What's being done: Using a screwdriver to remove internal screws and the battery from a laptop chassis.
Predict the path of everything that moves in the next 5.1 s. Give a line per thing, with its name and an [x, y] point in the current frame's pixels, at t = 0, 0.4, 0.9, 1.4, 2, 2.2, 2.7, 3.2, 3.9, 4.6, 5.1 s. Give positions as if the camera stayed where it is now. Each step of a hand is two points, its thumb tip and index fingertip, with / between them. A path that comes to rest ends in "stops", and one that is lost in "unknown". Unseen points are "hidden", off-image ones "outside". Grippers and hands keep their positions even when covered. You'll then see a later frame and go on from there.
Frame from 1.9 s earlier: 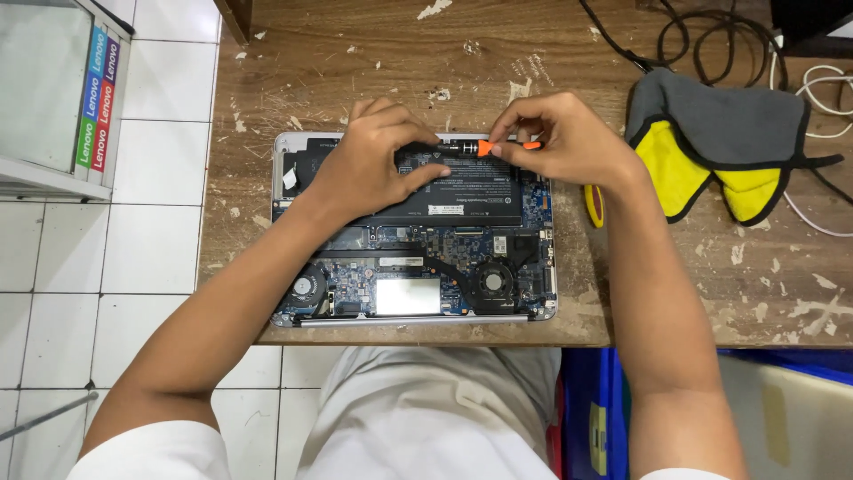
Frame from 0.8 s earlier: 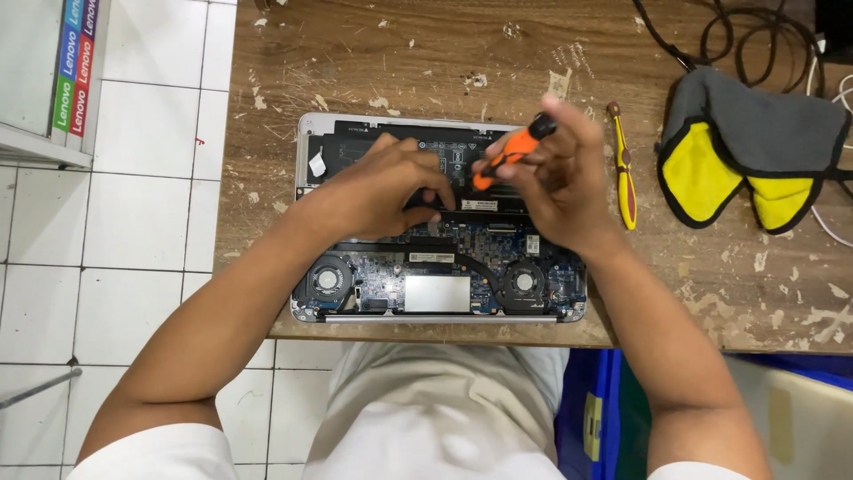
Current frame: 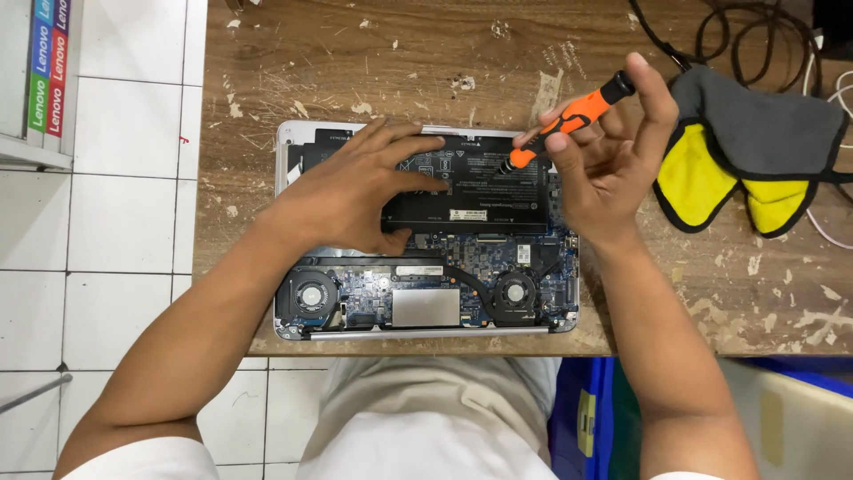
orange and black screwdriver: [570, 120] [569, 119] [558, 132] [476, 186] [464, 208] [461, 213] [457, 211] [451, 217] [456, 205] [466, 196] [448, 209]
open silver laptop with black battery: [426, 231] [433, 197] [434, 213] stops
left hand: [405, 240]/[445, 189] [407, 204]/[448, 158] [412, 222]/[449, 172] [428, 216]/[446, 180] [430, 215]/[441, 186] [429, 216]/[440, 184] [425, 216]/[439, 183] [426, 221]/[438, 184] [425, 220]/[440, 184] stops
right hand: [561, 135]/[631, 70] [559, 134]/[629, 67] [546, 143]/[606, 88] [472, 201]/[496, 159] [459, 219]/[461, 194] [460, 220]/[457, 203] [452, 222]/[458, 194] [452, 227]/[450, 205] [448, 222]/[453, 188] [457, 216]/[475, 183] [453, 217]/[437, 193]

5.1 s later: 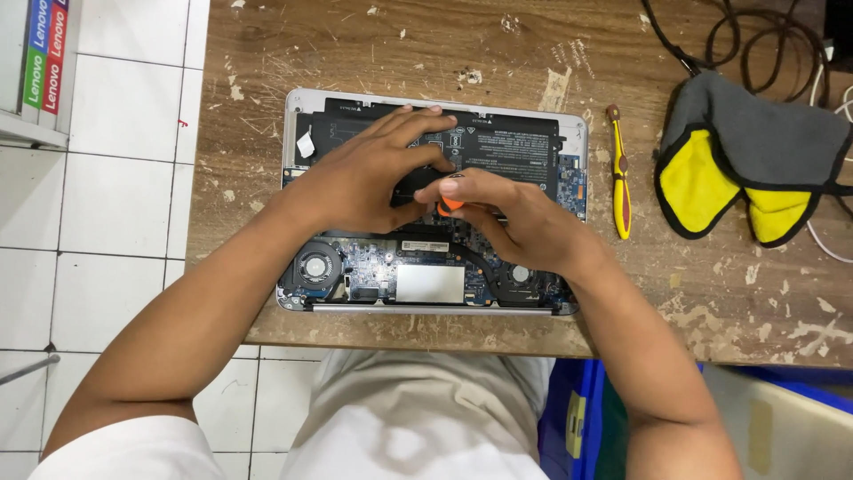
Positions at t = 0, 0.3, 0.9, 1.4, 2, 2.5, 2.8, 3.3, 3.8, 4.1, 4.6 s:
orange and black screwdriver: [450, 203] [471, 196] [463, 205] [470, 198] [461, 207] [482, 192] [463, 212] [471, 201] stops
left hand: [420, 213]/[438, 177] [426, 211]/[440, 178] [419, 202]/[475, 150] [430, 214]/[435, 210] [426, 217]/[426, 215] [423, 216]/[437, 211] [417, 197]/[450, 180] [427, 192]/[471, 168] [411, 175]/[466, 160] [410, 164]/[457, 158] [410, 167]/[453, 164]
right hand: [455, 211]/[439, 186] [454, 210]/[470, 180] [465, 214]/[466, 193] [463, 209]/[475, 176] [456, 217]/[464, 192] [463, 209]/[494, 168] [454, 220]/[461, 194] [463, 217]/[482, 186] [448, 215]/[458, 175] [447, 214]/[465, 171] [454, 212]/[469, 175]

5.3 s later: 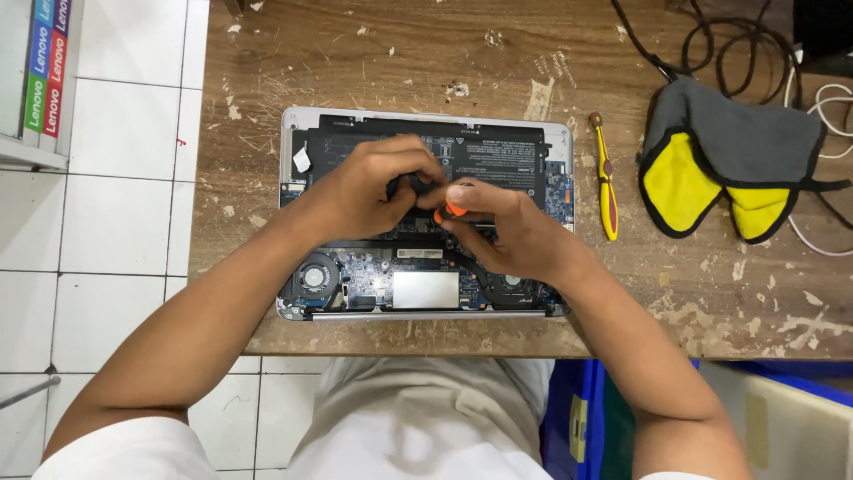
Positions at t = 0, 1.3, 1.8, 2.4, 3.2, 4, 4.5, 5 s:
orange and black screwdriver: [453, 209] [451, 209] [533, 148] [509, 151] [463, 199] [455, 203] [450, 206] [460, 198]
left hand: [407, 184]/[440, 184] [412, 177]/[432, 179] [416, 218]/[444, 173] [423, 217]/[435, 182] [486, 220]/[471, 176] [476, 217]/[474, 198] [460, 213]/[484, 189] [437, 158]/[445, 155]
right hand: [439, 226]/[444, 186] [435, 223]/[445, 188] [486, 180]/[571, 114] [470, 189]/[529, 120] [463, 219]/[468, 186] [448, 224]/[447, 190] [439, 228]/[440, 187] [439, 220]/[462, 174]

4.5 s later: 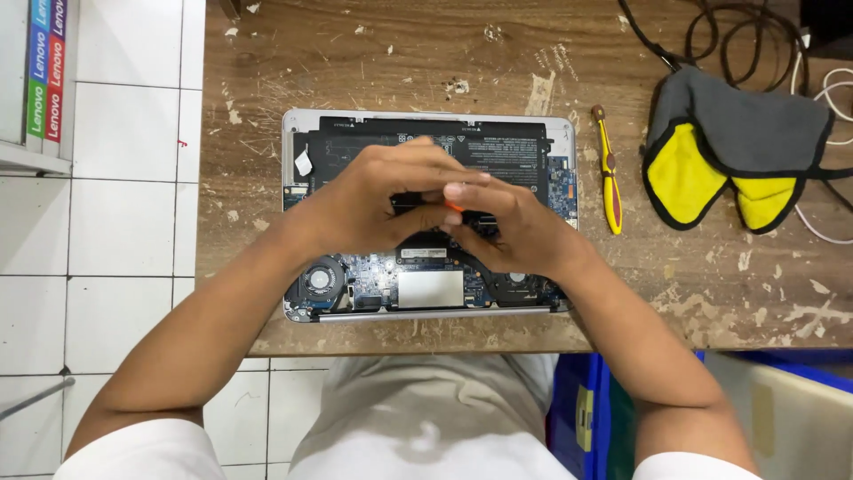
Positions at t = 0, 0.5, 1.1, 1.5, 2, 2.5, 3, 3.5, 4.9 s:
orange and black screwdriver: [454, 205] [464, 197] [563, 97] [558, 88] [562, 87] [544, 117] [540, 123] [531, 123] [531, 124]
left hand: [465, 213]/[488, 189] [440, 158]/[448, 155] [445, 221]/[428, 199] [440, 220]/[428, 199] [436, 207]/[435, 192] [459, 180]/[448, 173] [452, 171]/[449, 170] [452, 164]/[450, 162] [455, 171]/[449, 129]
right hand: [444, 227]/[444, 188] [444, 220]/[466, 174] [530, 102]/[595, 59] [536, 97]/[581, 79] [547, 92]/[595, 68] [517, 132]/[569, 81] [515, 135]/[566, 89] [517, 129]/[557, 99] [531, 128]/[571, 97]

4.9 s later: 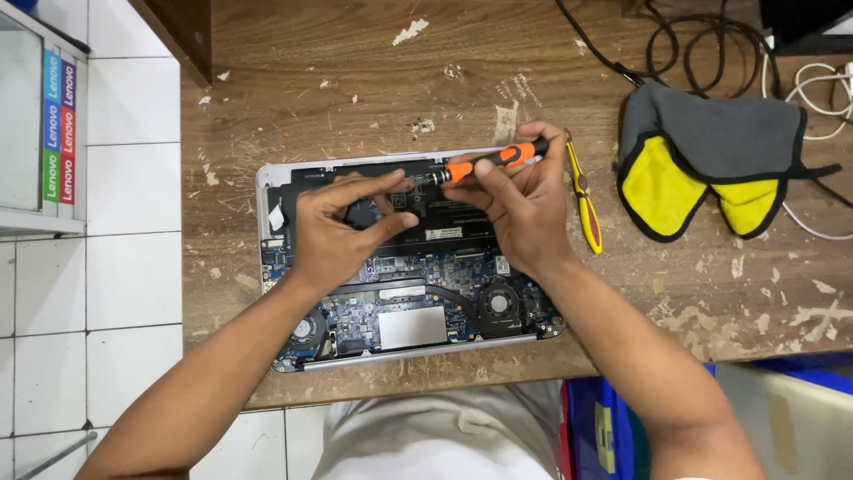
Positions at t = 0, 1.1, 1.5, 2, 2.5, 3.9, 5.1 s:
orange and black screwdriver: [488, 161] [574, 135] [562, 144] [548, 153] [553, 149] [563, 139] [314, 185]
left hand: [416, 215]/[404, 178] [499, 236]/[508, 182] [500, 236]/[511, 183] [501, 236]/[510, 183] [498, 240]/[509, 185] [413, 278]/[422, 214] [278, 260]/[257, 236]
right hand: [487, 166]/[525, 131] [552, 160]/[601, 104] [545, 171]/[581, 117] [528, 177]/[560, 124] [542, 171]/[570, 132] [533, 168]/[578, 115] [299, 212]/[326, 144]

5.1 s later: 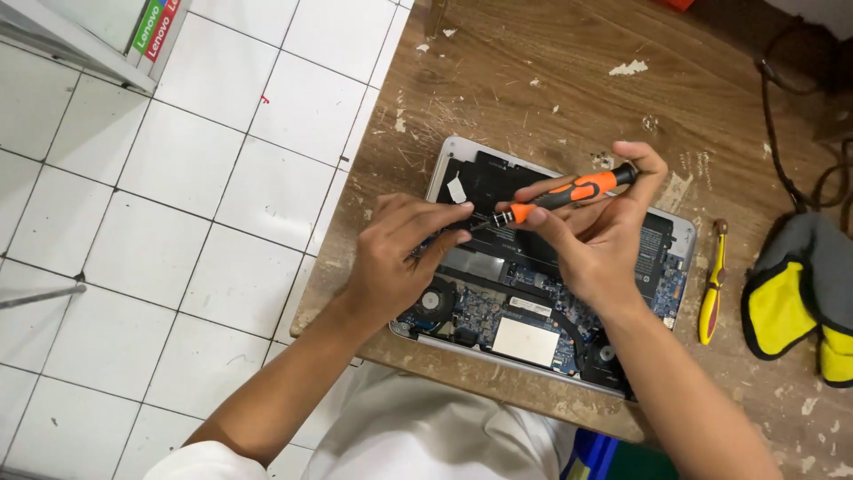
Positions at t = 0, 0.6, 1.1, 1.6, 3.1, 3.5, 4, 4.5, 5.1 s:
orange and black screwdriver: [566, 193] [553, 197] [541, 190] [488, 193] [465, 207] [474, 198] [461, 202] [455, 209] [454, 209]
left hand: [468, 237]/[468, 209] [459, 228]/[456, 221] [453, 239]/[438, 208] [446, 241]/[432, 200] [445, 244]/[432, 213] stops
right hand: [533, 209]/[605, 164] [509, 213]/[595, 175] [495, 207]/[576, 165] [468, 215]/[513, 164] [451, 218]/[469, 185] [458, 212]/[485, 171] [446, 222]/[463, 173] [446, 223]/[448, 182] [441, 226]/[443, 181]

